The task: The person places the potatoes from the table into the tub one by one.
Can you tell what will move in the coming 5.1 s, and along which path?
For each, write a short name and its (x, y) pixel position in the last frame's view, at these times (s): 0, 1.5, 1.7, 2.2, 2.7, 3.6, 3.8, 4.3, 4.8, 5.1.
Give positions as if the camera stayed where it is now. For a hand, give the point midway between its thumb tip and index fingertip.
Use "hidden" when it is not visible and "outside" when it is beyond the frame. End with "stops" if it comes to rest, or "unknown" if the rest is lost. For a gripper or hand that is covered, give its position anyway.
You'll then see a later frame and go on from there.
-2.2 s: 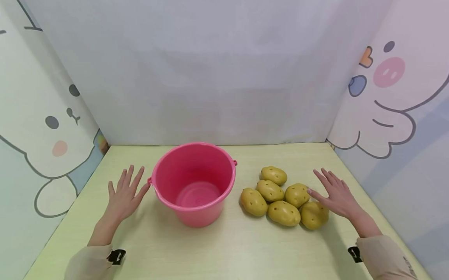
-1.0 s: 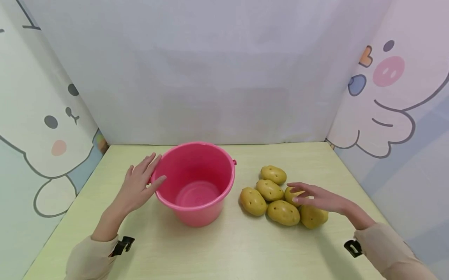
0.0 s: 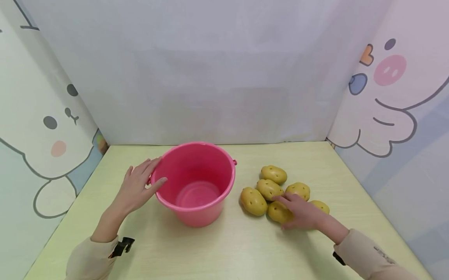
yellow potato: (282, 213) (283, 215) (282, 211) (286, 193) (288, 174) (276, 155) (271, 151) (251, 144) (226, 141) (214, 143)
right hand: (279, 217) (280, 219) (282, 215) (284, 199) (287, 179) (275, 160) (269, 156) (248, 149) (223, 146) (210, 148)

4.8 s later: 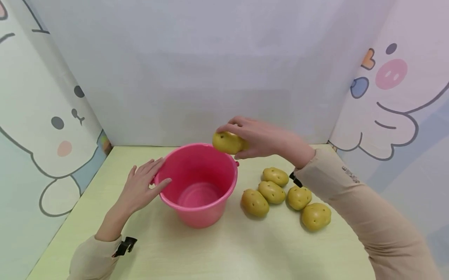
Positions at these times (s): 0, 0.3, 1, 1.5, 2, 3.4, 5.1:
yellow potato: (229, 142) (217, 144) (197, 151) (197, 158) (196, 165) (212, 203) (212, 203)
right hand: (226, 147) (214, 148) (195, 157) (189, 164) (188, 169) (213, 149) (249, 168)

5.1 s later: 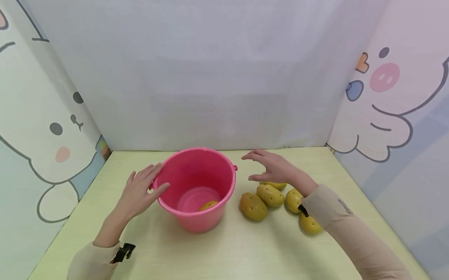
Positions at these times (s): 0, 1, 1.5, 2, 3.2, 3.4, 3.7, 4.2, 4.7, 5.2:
yellow potato: (253, 207) (253, 207) (253, 207) (251, 208) (251, 210) (251, 209) (252, 204) (258, 196) (266, 189) (272, 183)
right hand: (246, 171) (249, 197) (247, 205) (245, 211) (246, 214) (246, 213) (247, 209) (253, 201) (261, 193) (269, 185)

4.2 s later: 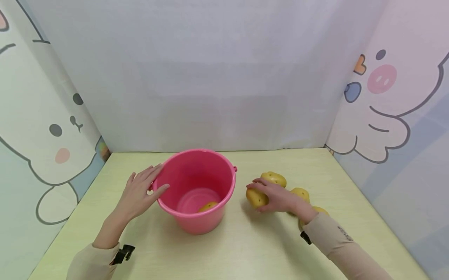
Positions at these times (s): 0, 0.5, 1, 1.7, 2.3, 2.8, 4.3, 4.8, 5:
yellow potato: (257, 197) (266, 190) (272, 183) (277, 171) (274, 159) (264, 152) (215, 155) (206, 158) (203, 158)
right hand: (253, 201) (261, 193) (268, 186) (273, 175) (269, 164) (258, 156) (208, 161) (198, 163) (195, 163)

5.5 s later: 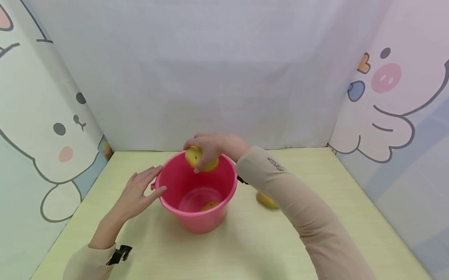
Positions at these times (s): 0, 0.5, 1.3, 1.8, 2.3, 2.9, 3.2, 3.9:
yellow potato: (201, 158) (197, 162) (202, 197) stops
right hand: (190, 163) (185, 167) (188, 167) (198, 159) (215, 154) (232, 157) (239, 161) (254, 175)

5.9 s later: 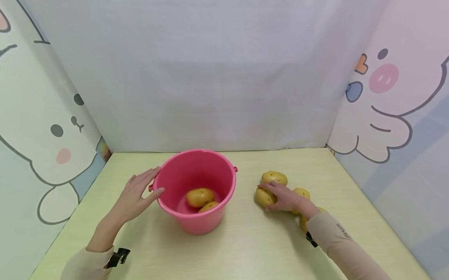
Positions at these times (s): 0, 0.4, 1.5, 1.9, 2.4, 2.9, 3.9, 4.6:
yellow potato: (267, 198) (266, 198) (270, 193) (272, 191) (276, 188) (279, 187) (278, 177) (270, 169)
right hand: (263, 200) (262, 200) (266, 195) (269, 194) (272, 193) (275, 191) (274, 182) (265, 174)

